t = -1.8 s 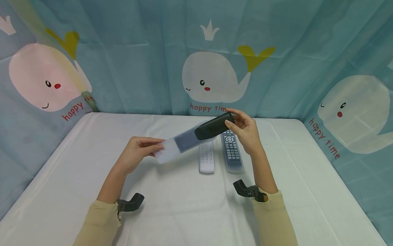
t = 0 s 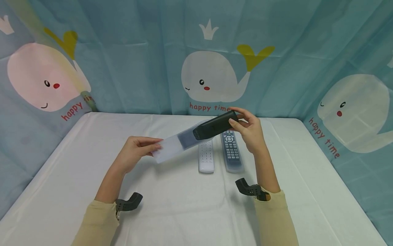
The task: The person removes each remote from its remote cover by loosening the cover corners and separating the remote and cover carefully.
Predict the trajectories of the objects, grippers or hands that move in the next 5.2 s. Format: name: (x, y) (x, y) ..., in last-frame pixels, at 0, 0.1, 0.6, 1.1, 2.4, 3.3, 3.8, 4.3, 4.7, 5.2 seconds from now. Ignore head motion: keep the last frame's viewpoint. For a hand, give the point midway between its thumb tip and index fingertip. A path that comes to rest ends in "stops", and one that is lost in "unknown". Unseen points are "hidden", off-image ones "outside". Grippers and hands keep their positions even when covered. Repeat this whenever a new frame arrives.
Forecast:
black remote control: (208, 130) (209, 129) (212, 128) (216, 127) (212, 127) (207, 127) (206, 127) (204, 126) (205, 125) (206, 122)
translucent silicone remote cover: (184, 141) (183, 141) (181, 141) (181, 142) (179, 148) (173, 151) (171, 149) (168, 149) (166, 148) (163, 146)
left hand: (155, 145) (154, 145) (152, 144) (151, 144) (167, 149) (168, 146) (165, 145) (162, 144) (160, 142) (156, 141)
right hand: (227, 114) (228, 114) (232, 114) (234, 112) (227, 113) (221, 113) (222, 114) (220, 115) (222, 114) (224, 111)

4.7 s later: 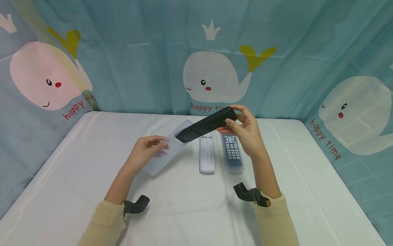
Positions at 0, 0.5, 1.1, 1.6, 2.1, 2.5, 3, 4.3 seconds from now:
black remote control: (206, 125) (207, 122) (210, 120) (206, 122) (203, 123) (201, 123) (198, 125) (191, 134)
translucent silicone remote cover: (168, 148) (164, 146) (157, 143) (151, 141) (139, 144) (128, 147) (119, 150) (105, 152)
left hand: (162, 142) (158, 141) (149, 138) (142, 135) (128, 138) (117, 143) (109, 144) (95, 146)
right hand: (224, 114) (226, 111) (225, 112) (218, 117) (212, 121) (208, 123) (202, 125) (193, 128)

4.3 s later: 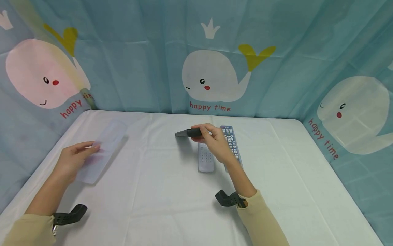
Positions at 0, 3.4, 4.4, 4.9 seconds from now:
black remote control: (190, 133) (178, 148) stops
translucent silicone remote cover: (103, 151) (84, 158) stops
left hand: (93, 145) (67, 154) (65, 159) (64, 158)
right hand: (191, 128) (174, 158) stops

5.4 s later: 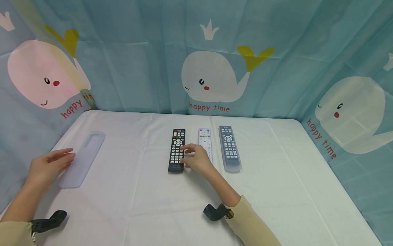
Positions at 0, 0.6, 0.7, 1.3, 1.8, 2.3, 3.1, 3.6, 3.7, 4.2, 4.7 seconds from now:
left hand: (69, 152) (78, 144) (80, 143) (94, 140) (108, 136) (120, 132) (142, 130) (156, 130) (159, 130) (172, 129) (183, 131)
right hand: (176, 156) (182, 149) (183, 148) (189, 143) (193, 140) (197, 139) (204, 136) (207, 135) stops

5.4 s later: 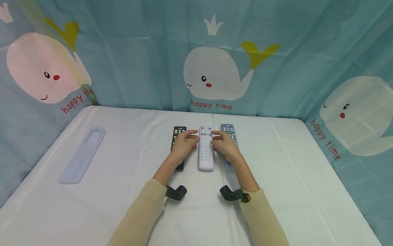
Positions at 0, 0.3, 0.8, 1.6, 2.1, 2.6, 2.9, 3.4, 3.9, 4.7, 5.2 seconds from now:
white remote control in clear cover: (206, 148) (206, 148) (206, 147) (207, 145) (206, 144) (207, 143) (206, 142) (207, 143) (208, 143) (209, 138) (209, 134)
right hand: (208, 138) (207, 140) (207, 141) (209, 137) (209, 134) (210, 132) (209, 132) (209, 133) (211, 131) (214, 123) (213, 123)

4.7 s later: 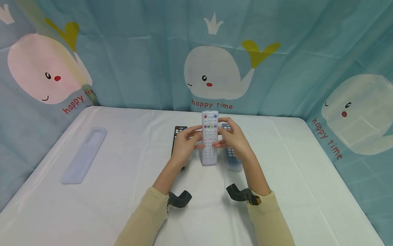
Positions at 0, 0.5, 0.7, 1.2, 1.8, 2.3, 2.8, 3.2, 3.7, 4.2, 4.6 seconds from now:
right hand: (215, 123) (214, 123) (212, 125) (208, 130) (207, 130) (208, 129) (211, 126) (211, 126) (210, 126) (209, 124) (210, 120)

